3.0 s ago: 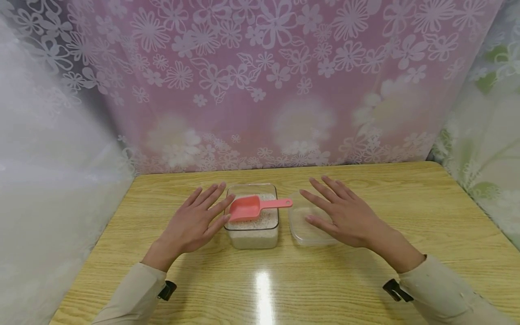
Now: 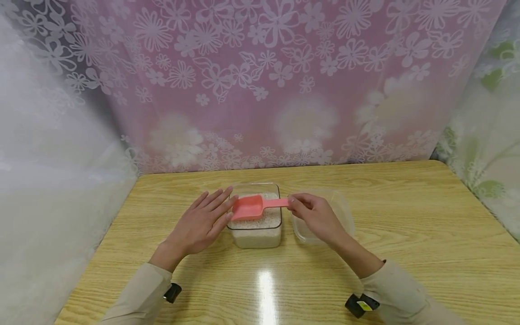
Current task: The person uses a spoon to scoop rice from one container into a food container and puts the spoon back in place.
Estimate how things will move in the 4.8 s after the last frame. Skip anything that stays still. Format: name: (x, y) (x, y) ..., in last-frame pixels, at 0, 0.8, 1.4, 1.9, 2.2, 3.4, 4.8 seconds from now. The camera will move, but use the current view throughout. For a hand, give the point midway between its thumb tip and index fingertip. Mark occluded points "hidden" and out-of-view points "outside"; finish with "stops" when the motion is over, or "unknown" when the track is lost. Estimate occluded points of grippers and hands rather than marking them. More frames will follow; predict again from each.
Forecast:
pink plastic scoop: (257, 206) (259, 206) (266, 200) (270, 195) (270, 193) (273, 184) (270, 197)
right hand: (293, 198) (294, 199) (301, 188) (304, 181) (303, 177) (292, 160) (293, 176)

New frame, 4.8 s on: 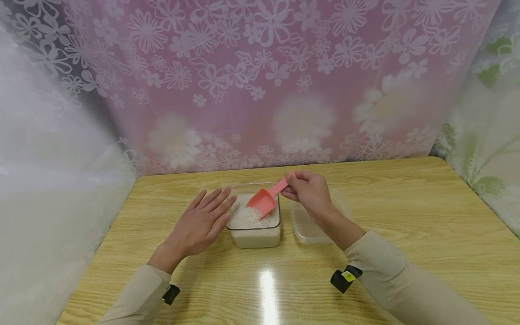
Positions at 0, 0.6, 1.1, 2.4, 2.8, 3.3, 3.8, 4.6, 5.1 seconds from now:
pink plastic scoop: (268, 198) (269, 199) (268, 197) (287, 185) (305, 182) (326, 194) (327, 210) (325, 215) (324, 215)
right hand: (291, 176) (296, 177) (297, 178) (318, 168) (336, 168) (357, 179) (357, 191) (349, 191) (348, 190)

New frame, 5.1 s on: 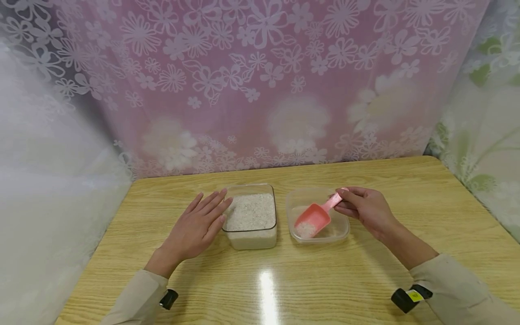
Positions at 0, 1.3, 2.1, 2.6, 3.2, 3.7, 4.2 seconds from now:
pink plastic scoop: (319, 215) (326, 216) (329, 193) (306, 178) (270, 189) (263, 200) (257, 207)
right hand: (343, 190) (345, 189) (361, 171) (339, 158) (300, 164) (285, 173) (281, 182)

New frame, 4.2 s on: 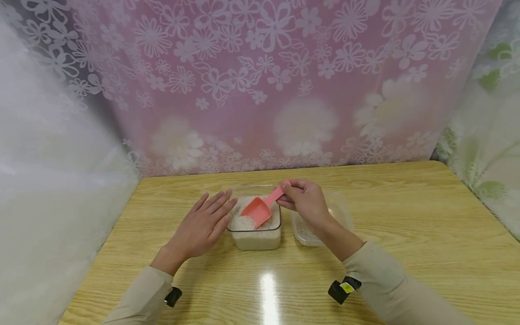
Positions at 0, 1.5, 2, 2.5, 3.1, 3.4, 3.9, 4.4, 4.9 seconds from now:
pink plastic scoop: (262, 208) (267, 200) (273, 194) (290, 187) (319, 188) (326, 196) (326, 208) stops
right hand: (286, 184) (297, 180) (305, 176) (323, 171) (351, 174) (357, 183) (356, 192) stops

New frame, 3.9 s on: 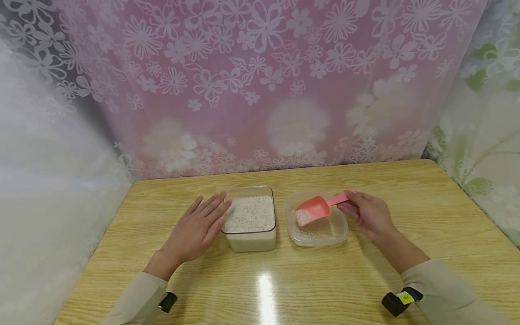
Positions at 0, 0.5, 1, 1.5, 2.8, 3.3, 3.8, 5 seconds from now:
pink plastic scoop: (320, 208) (318, 210) (322, 209) (327, 209) (333, 200) (330, 180) (303, 176) (261, 205)
right hand: (349, 192) (346, 192) (350, 191) (355, 187) (364, 182) (368, 167) (341, 161) (288, 181)

